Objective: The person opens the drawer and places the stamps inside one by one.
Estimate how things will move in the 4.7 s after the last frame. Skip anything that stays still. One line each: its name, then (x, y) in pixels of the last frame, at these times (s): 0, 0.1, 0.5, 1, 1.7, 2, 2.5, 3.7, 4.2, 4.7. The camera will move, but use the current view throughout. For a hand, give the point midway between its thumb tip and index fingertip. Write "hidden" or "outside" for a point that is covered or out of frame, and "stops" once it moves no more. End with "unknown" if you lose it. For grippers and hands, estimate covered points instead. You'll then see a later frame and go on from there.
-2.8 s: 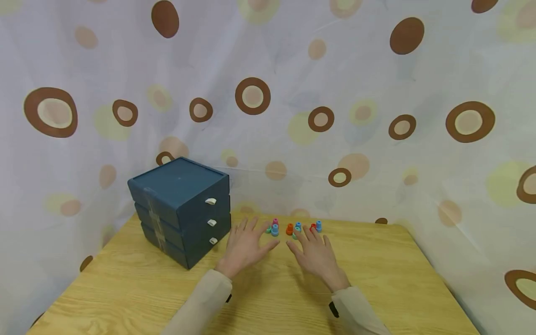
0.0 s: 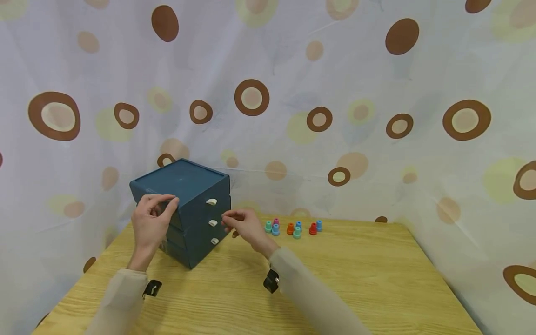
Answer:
dark blue plastic drawer with white handle: (205, 202) (205, 202) (205, 202) (205, 202) (206, 202) (211, 205) (215, 206) (220, 210) (222, 211) (224, 213)
right hand: (231, 216) (229, 212) (225, 203) (222, 200) (224, 202) (231, 205) (237, 207) (252, 216) (256, 219) (259, 221)

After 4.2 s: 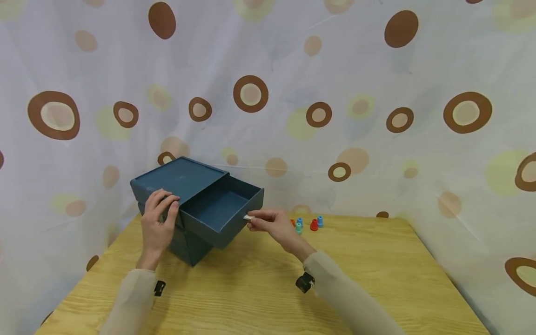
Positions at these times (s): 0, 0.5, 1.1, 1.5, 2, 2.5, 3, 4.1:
right hand: (257, 216) (260, 217) (263, 218) (263, 218) (265, 217) (282, 216) (299, 215) (307, 222)

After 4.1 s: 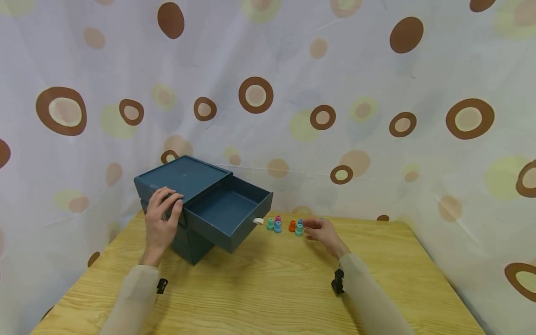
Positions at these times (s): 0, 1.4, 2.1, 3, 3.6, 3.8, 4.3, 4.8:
mint green stamp: (299, 231) (297, 234) (299, 238) (287, 223) (281, 207) (277, 203) (271, 198) (267, 191)
right hand: (308, 223) (303, 227) (304, 233) (293, 217) (286, 203) (283, 200) (277, 193) (272, 186)

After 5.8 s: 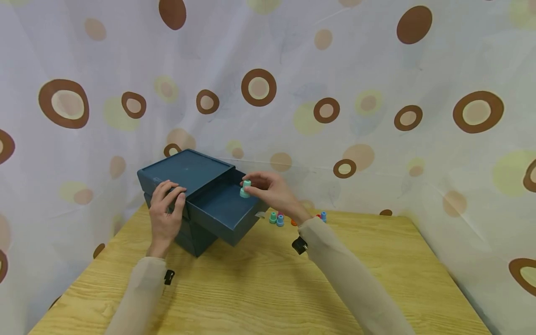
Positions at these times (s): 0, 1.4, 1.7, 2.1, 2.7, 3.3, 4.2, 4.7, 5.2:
mint green stamp: (245, 189) (221, 202) (216, 206) stops
right hand: (252, 185) (227, 200) (223, 204) (223, 201) (229, 198) (243, 193) (264, 183) (280, 180) (292, 187)

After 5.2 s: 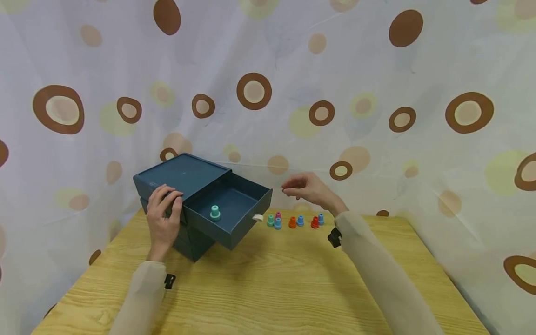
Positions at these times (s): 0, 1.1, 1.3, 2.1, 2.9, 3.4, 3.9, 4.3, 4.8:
blue stamp: (301, 221) (301, 221) (301, 221) (299, 222) (299, 223) (300, 227) (298, 225) (299, 217) (292, 204)
right hand: (289, 190) (304, 213) (304, 214) (303, 217) (303, 220) (303, 221) (303, 218) (302, 212) (296, 198)

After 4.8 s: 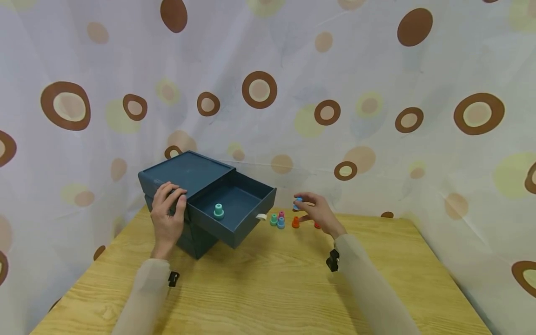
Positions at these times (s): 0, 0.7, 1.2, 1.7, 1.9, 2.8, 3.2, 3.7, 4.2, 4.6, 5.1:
blue stamp: (297, 204) (286, 189) (282, 184) (276, 179) (272, 178) (253, 177) (243, 181) (236, 190) (232, 195) (229, 201) (228, 206)
right hand: (300, 198) (289, 185) (285, 180) (280, 175) (277, 174) (258, 173) (248, 177) (241, 186) (239, 193) (236, 198) (235, 196)

